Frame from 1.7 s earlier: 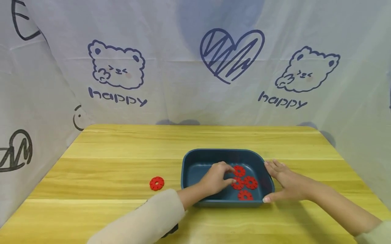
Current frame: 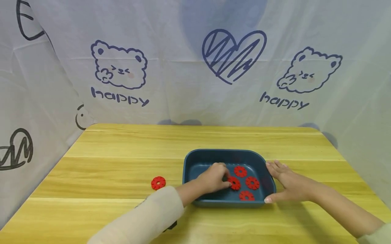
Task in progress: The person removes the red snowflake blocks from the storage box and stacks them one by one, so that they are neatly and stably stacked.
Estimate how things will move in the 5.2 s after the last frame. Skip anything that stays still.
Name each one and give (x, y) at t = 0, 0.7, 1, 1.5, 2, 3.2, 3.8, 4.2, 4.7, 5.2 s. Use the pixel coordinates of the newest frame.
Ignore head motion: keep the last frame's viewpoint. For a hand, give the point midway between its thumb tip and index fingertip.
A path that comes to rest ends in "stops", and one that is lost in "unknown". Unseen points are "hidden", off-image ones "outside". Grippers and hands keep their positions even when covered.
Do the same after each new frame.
red snowflake block: (234, 183) (230, 174) (225, 170) (211, 169) (190, 164) (158, 180) stops
left hand: (227, 179) (223, 172) (218, 169) (204, 169) (184, 165) (154, 180) stops

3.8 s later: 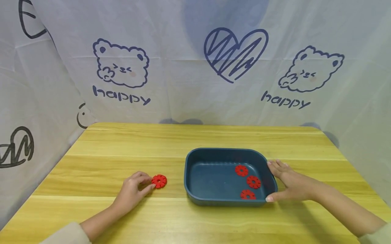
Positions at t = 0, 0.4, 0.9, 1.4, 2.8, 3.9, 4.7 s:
left hand: (156, 181) (156, 181) (156, 181) (154, 180) (188, 154) (230, 158) (240, 159)

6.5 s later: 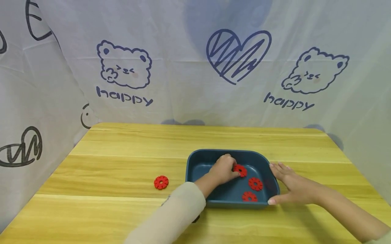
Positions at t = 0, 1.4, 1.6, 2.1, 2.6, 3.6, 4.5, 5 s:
red snowflake block: (240, 171) (226, 168) (223, 169) (211, 169) (198, 170) (163, 177) (161, 181) (161, 181)
left hand: (234, 169) (221, 167) (217, 168) (206, 169) (194, 169) (161, 176) (159, 179) (159, 179)

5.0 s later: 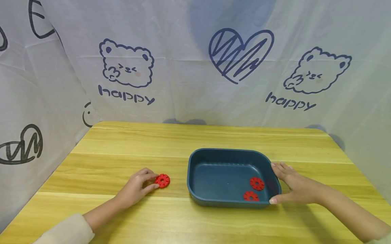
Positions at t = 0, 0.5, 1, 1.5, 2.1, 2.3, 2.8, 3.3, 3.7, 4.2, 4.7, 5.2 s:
red snowflake block: (251, 197) (251, 197) (251, 197) (251, 197) (251, 197) (251, 197) (251, 197) (251, 197) (251, 197) (251, 197) (252, 195) (247, 185)
left hand: (160, 178) (160, 178) (158, 166) (175, 159) (206, 160) (215, 161) (237, 169) (250, 175) (251, 184) (245, 191) (245, 191) (241, 181)

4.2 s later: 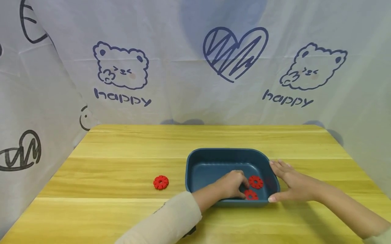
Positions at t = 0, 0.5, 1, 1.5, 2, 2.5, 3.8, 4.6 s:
red snowflake block: (250, 195) (250, 194) (245, 184) (238, 178) (228, 176) (213, 177) (172, 178) (160, 181)
left hand: (243, 190) (243, 189) (239, 180) (232, 176) (221, 174) (208, 176) (169, 178) (158, 181)

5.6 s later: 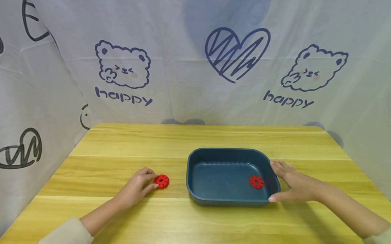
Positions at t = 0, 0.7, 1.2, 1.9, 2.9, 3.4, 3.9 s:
left hand: (160, 178) (159, 173) (164, 161) (203, 163) (239, 168) (250, 169) (249, 175)

